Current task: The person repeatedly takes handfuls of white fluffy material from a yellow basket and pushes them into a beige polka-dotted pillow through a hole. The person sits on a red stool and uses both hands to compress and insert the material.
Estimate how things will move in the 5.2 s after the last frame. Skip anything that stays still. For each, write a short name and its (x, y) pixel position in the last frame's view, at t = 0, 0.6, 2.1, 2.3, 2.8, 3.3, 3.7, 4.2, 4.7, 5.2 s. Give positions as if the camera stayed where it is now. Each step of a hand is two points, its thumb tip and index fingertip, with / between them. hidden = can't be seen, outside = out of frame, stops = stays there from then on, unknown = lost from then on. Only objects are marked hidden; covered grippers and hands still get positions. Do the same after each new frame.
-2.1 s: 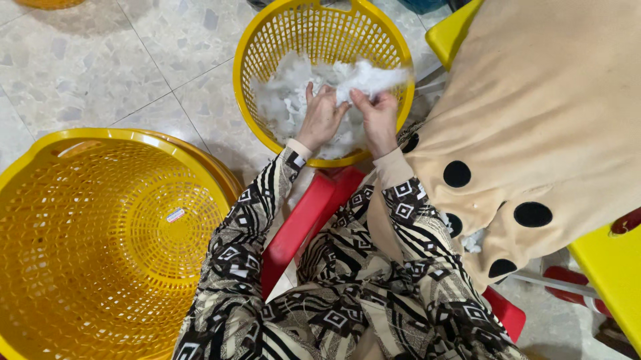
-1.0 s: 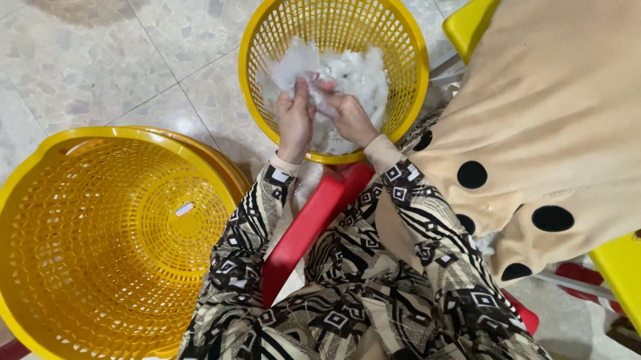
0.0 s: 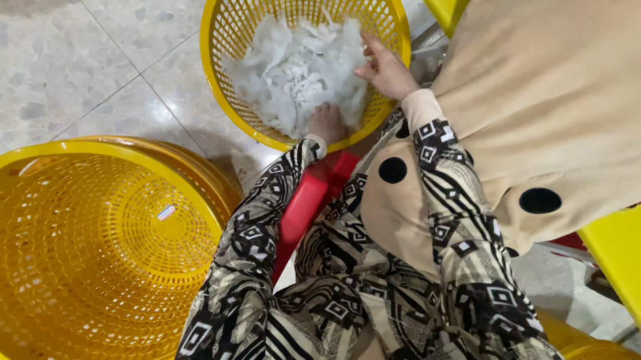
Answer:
pile of white fluffy stuffing: (298, 78) (315, 78) (319, 76) (300, 78) (307, 80) (310, 73) (310, 69) (301, 74) stops
left hand: (343, 127)/(332, 113) (336, 77)/(334, 79) (289, 79)/(272, 69) (299, 72)/(307, 78) (299, 88)/(301, 82) (317, 82)/(306, 82) (267, 68)/(258, 73) (266, 67)/(265, 70) (304, 92)/(303, 88) (295, 86)/(287, 94)
right hand: (359, 76)/(366, 37) (338, 110)/(357, 75) (365, 81)/(374, 61) (327, 106)/(330, 79) (338, 86)/(344, 73) (331, 98)/(336, 104) (393, 73)/(387, 84) (325, 87)/(346, 45) (315, 66)/(319, 69) (300, 51)/(306, 57)

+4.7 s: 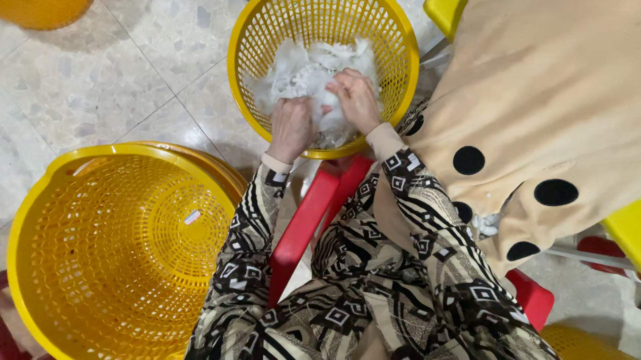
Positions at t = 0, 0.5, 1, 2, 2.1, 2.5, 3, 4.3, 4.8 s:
pile of white fluffy stuffing: (314, 85) (314, 88) (316, 88) (323, 84) (324, 89) (344, 88) (326, 82) (300, 107) (309, 93)
left hand: (320, 110)/(318, 106) (311, 107)/(303, 115) (305, 79)/(298, 80) (252, 14)/(250, 28) (245, 10)/(245, 24) (279, 50)/(243, 40) (329, 86)/(320, 60) (240, 159)/(222, 145) (289, 102)/(294, 91)
right hand: (329, 84)/(333, 86) (311, 70)/(318, 74) (357, 45)/(365, 23) (345, 112)/(351, 108) (352, 114)/(365, 109) (446, 83)/(448, 87) (370, 83)/(374, 80) (365, 80)/(383, 59) (327, 116)/(330, 108)

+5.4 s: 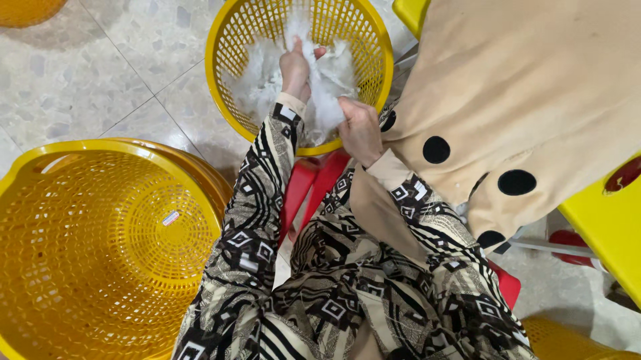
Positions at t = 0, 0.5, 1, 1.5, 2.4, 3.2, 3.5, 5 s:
beige polka-dotted pillow: (506, 105) (506, 105) (506, 105) (506, 105) (506, 105) (477, 157) (475, 156) (463, 149)
small white stuffing clump: hidden hidden hidden hidden hidden (450, 203) (446, 191) (450, 184)
left hand: (296, 38)/(311, 45) (236, 20)/(251, 36) (302, 55)/(293, 44) (306, 53)/(304, 56) (265, 36)/(246, 27) (419, 205)/(427, 191) (438, 198)/(451, 187) (441, 181)/(449, 176)
right hand: (342, 117)/(333, 109) (375, 133)/(368, 118) (353, 101)/(355, 88) (332, 109)/(342, 111) (331, 85)/(325, 26) (450, 220)/(465, 200) (448, 208)/(456, 202) (496, 202)/(500, 201)

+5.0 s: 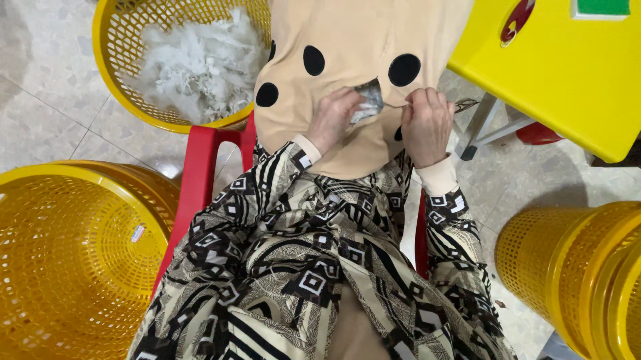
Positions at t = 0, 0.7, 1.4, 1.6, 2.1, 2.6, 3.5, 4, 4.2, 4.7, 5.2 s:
beige polka-dotted pillow: (361, 65) (364, 52) (371, 43) (373, 43) (375, 50) (387, 18) (368, 66) (363, 68) (361, 66) (358, 60) (359, 61)
small white stuffing clump: (365, 105) (247, 42) hidden hidden hidden hidden hidden hidden hidden hidden hidden
small white stuffing clump: hidden hidden hidden hidden (381, 101) (212, 42) hidden hidden hidden hidden hidden
white stuffing tuft: hidden hidden hidden hidden hidden hidden hidden (373, 111) (346, 103) (338, 97) (339, 109)
left hand: (356, 106)/(361, 98) (225, 27)/(226, 14) (319, 114)/(309, 63) (332, 145)/(324, 78) (335, 144)/(319, 77) (339, 137)/(321, 86) (383, 118)/(388, 106) (351, 131)/(357, 111) (313, 116)/(327, 106) (330, 118)/(329, 82) (333, 125)/(327, 120)
right hand: (407, 105)/(409, 101) (402, 102)/(403, 97) (351, 109)/(345, 84) (356, 108)/(353, 95) (384, 93)/(383, 75) (225, 63)/outside (415, 111)/(420, 106) (429, 106)/(435, 106) (417, 107)/(424, 106) (346, 120)/(352, 69) (349, 97)/(352, 82)

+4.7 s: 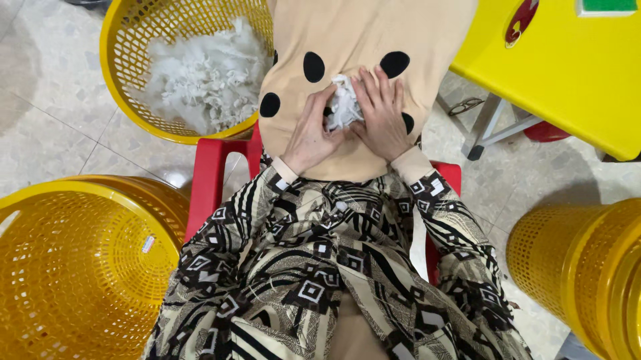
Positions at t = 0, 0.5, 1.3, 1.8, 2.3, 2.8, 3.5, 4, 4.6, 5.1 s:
beige polka-dotted pillow: (361, 65) (361, 66) (367, 66) (364, 68) (361, 67) (362, 66) (364, 68) (394, 53) (376, 25) (370, 35)
white stuffing tuft: (344, 102) (345, 114) (333, 110) (351, 103) (349, 98) (348, 95) (346, 109) (294, 123) (157, 37) hidden
left hand: (336, 123)/(334, 88) (339, 130)/(333, 125) (323, 116)/(324, 102) (353, 110)/(343, 112) (351, 108)/(346, 120) (345, 111)/(344, 120) (338, 126)/(336, 135) (283, 131)/(279, 147) (178, 46)/(142, 37) (276, 62)/(229, 15)
right hand: (352, 124)/(355, 74) (353, 102)/(356, 87) (353, 112)/(352, 88) (361, 86)/(361, 81) (359, 79)/(359, 79) (355, 78)/(355, 74) (358, 80)/(357, 74) (388, 68)/(386, 64) (351, 105)/(343, 58) (376, 88)/(366, 59)

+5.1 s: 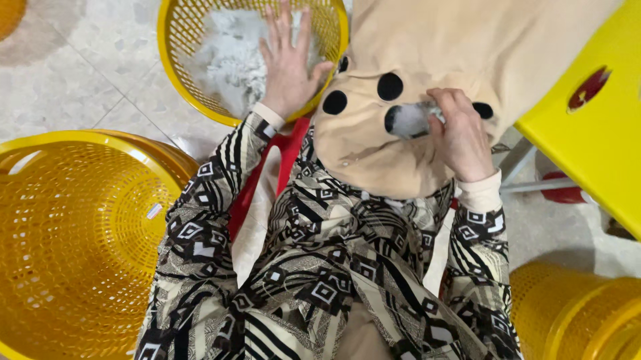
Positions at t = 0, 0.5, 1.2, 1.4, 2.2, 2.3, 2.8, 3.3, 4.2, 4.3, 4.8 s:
beige polka-dotted pillow: (441, 70) (446, 77) (456, 90) (448, 88) (450, 89) (450, 88) (453, 80) (460, 70) (466, 53) (464, 51) (462, 59)
large white stuffing wad: (413, 119) (426, 117) (448, 99) (435, 93) (459, 116) (472, 107) (417, 85) (371, 60) (372, 73) (372, 77) (375, 76)
left hand: (334, 69)/(304, 13) (402, 155)/(399, 76) (429, 122)/(433, 108) (415, 111)/(427, 103) (426, 163)/(419, 83) (419, 166)/(408, 87) (431, 153)/(424, 100) (330, 34)/(332, 18) (320, 42)/(318, 43) (325, 44)/(319, 44) (377, 137)/(396, 82)
right hand: (429, 121)/(428, 91) (441, 122)/(438, 108) (445, 128)/(488, 93) (420, 140)/(495, 79) (454, 138)/(468, 111) (469, 127)/(483, 100) (440, 117)/(446, 84) (397, 136)/(434, 60) (416, 125)/(436, 58) (418, 119)/(419, 57) (403, 109)/(414, 69)

